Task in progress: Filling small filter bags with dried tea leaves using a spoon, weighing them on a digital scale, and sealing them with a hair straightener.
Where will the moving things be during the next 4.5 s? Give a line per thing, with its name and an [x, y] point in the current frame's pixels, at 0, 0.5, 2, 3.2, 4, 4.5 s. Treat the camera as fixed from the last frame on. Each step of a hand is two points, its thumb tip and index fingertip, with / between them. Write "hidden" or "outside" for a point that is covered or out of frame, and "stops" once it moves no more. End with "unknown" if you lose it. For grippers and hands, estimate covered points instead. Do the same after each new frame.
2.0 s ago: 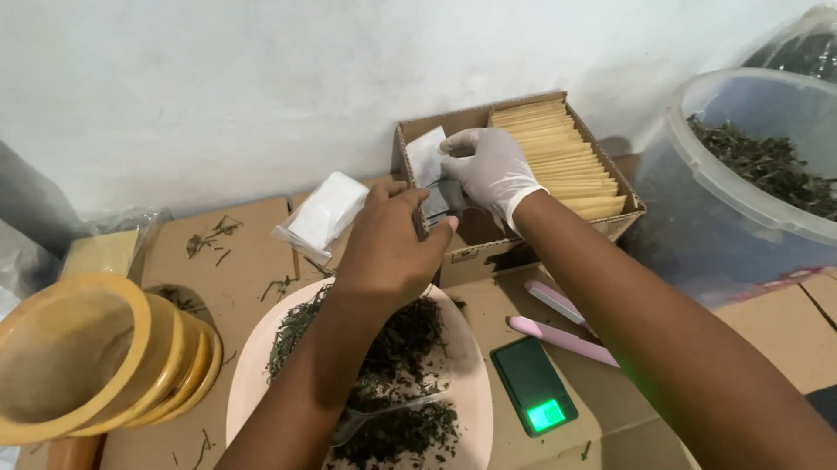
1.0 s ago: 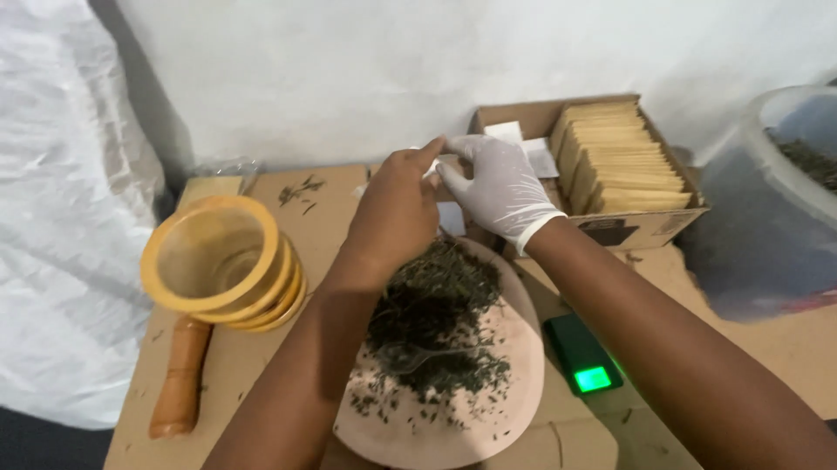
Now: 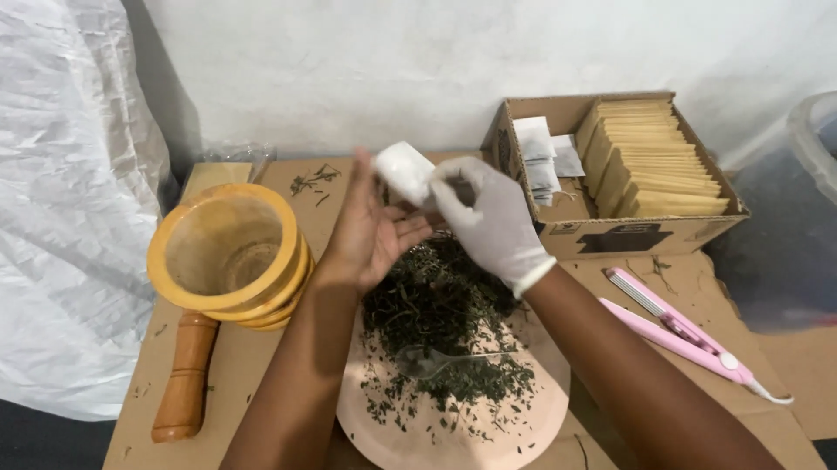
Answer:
plastic pack of empty white filter bags: [408, 174] [439, 188] [429, 199] [430, 199] [428, 203] [416, 179]
white drawstring filter bag: hidden hidden [488, 204] [476, 220] [519, 189] [528, 157]
left hand: [358, 142]/[397, 164] [434, 168]/[393, 152] [384, 184]/[390, 190] [461, 236]/[354, 173] [415, 197]/[392, 180] [415, 206]/[384, 184]
right hand: [433, 186]/[428, 184] [477, 200]/[486, 199] [496, 210]/[491, 203] [473, 211]/[478, 204] [563, 180]/[568, 175] [554, 185]/[563, 152]

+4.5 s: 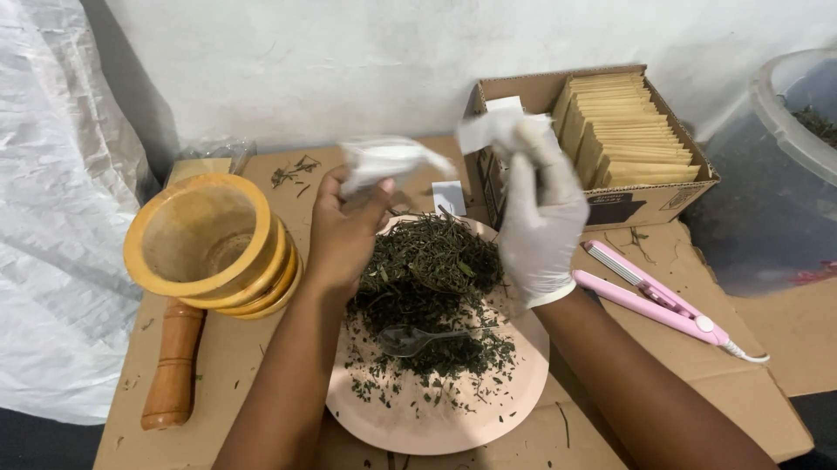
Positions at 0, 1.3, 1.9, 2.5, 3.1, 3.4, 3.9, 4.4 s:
plastic pack of empty white filter bags: [387, 161] [405, 158] stops
white drawstring filter bag: [490, 129] hidden [429, 210] [417, 256] [364, 292] [372, 294] stops
clear plastic spoon: [433, 337] [433, 337] [433, 337] [433, 337] [439, 326] [451, 307] [447, 307] [445, 310]
left hand: [387, 187]/[358, 168] [387, 199]/[383, 177] [410, 217]/[430, 207] [396, 259]/[405, 251] [340, 306]/[345, 298] [345, 309]/[353, 300] [353, 311]/[357, 301] [353, 310]/[356, 302]
right hand: [518, 156]/[523, 121] [417, 185]/[412, 187] [442, 219]/[435, 184] [447, 256]/[443, 233] [497, 337]/[502, 324] [523, 320]/[523, 307] [517, 318]/[510, 305] [508, 323]/[497, 311]

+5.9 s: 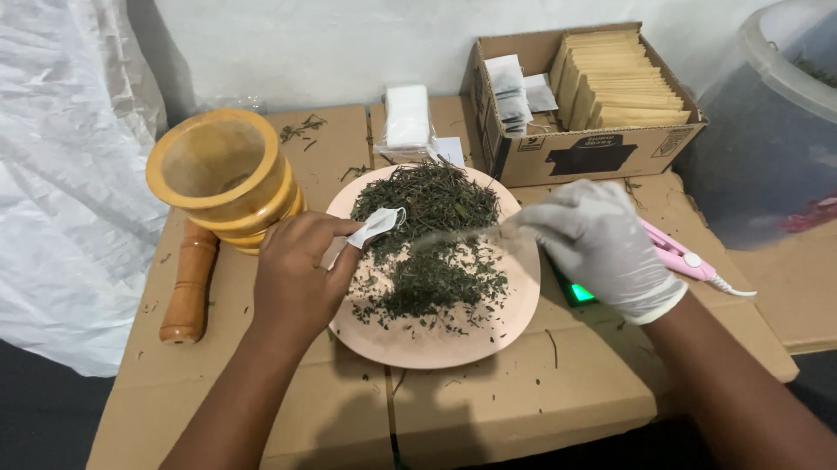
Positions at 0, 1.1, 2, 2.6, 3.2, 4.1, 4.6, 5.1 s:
white drawstring filter bag: [377, 226] [375, 227] [392, 251] [401, 245] [409, 248] [406, 272] [418, 277] [387, 255]
clear plastic spoon: [464, 236] [456, 270] [507, 255] [480, 236] [464, 258] [458, 274] [466, 279] [470, 234]
left hand: [356, 241]/[359, 232] [364, 242]/[358, 228] [376, 260]/[383, 255] [383, 261]/[388, 246] [400, 268]/[405, 242] [430, 303]/[421, 228] [436, 307]/[434, 241] [409, 284]/[401, 220]
right hand: [529, 230]/[519, 223] [504, 269]/[495, 255] [545, 227]/[537, 229] [572, 256]/[555, 235] [539, 275]/[506, 268] [544, 268]/[498, 278] [542, 269]/[490, 279] [552, 238]/[544, 222]

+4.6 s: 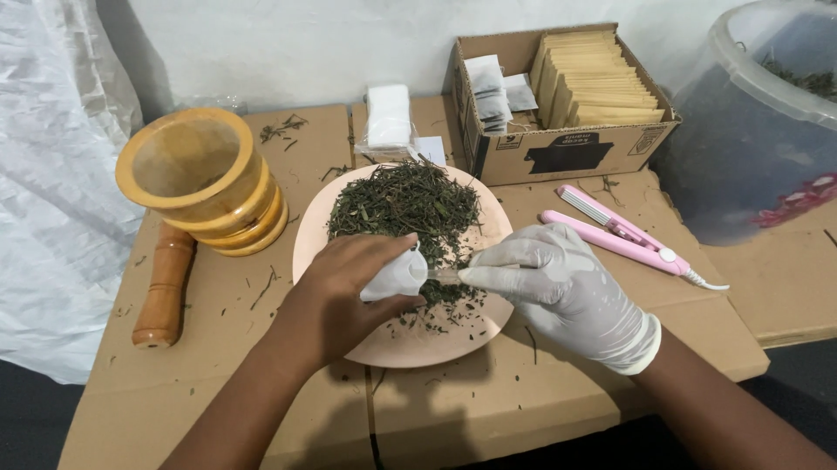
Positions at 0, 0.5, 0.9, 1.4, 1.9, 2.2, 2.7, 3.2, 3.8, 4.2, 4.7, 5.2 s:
white drawstring filter bag: [396, 275] [366, 253] [357, 251] [376, 269] [386, 276] [370, 263] [371, 263] [375, 266] [399, 274] [396, 268] [383, 238] [365, 232]
clear plastic spoon: [442, 275] [446, 231] [478, 279] [475, 271] [458, 255] [458, 247] [459, 243] [457, 244] [458, 257] [434, 252] [418, 233] [406, 232]
left hand: [416, 305]/[413, 239] [389, 282]/[380, 218] [383, 283]/[366, 210] [400, 301]/[395, 230] [404, 304]/[403, 232] [396, 293]/[384, 219] [394, 293]/[386, 220] [396, 291]/[391, 226] [421, 300]/[415, 237] [421, 292]/[411, 230] [400, 264]/[376, 199] [374, 247]/[353, 200]
right hand: [518, 265]/[466, 275] [527, 233]/[519, 218] [529, 257]/[518, 246] [526, 248]/[516, 246] [502, 243]/[495, 230] [513, 230]/[509, 219] [522, 219]/[519, 206] [534, 221]/[526, 210] [516, 243]/[513, 206] [467, 250]/[464, 227] [448, 248]/[449, 222] [454, 251]/[453, 231]

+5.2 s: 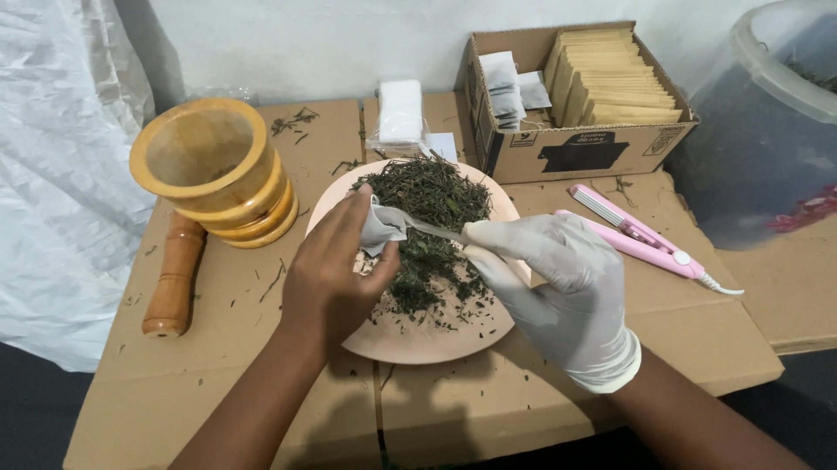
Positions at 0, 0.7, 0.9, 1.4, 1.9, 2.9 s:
white drawstring filter bag: [379, 227] [373, 223] [368, 222] [352, 213] [362, 220] [411, 255]
clear plastic spoon: [425, 227] [436, 228] [451, 214] [413, 298] [426, 270] [465, 248]
left hand: [388, 242]/[369, 194] [382, 244]/[362, 184] [378, 242]/[356, 181] [365, 239]/[325, 164] [373, 248]/[337, 169] [413, 274]/[398, 201]
right hand: [472, 248]/[473, 227] [491, 253]/[490, 240] [524, 224]/[509, 223] [450, 300]/[449, 281] [461, 288]/[463, 270] [508, 241]/[509, 228]

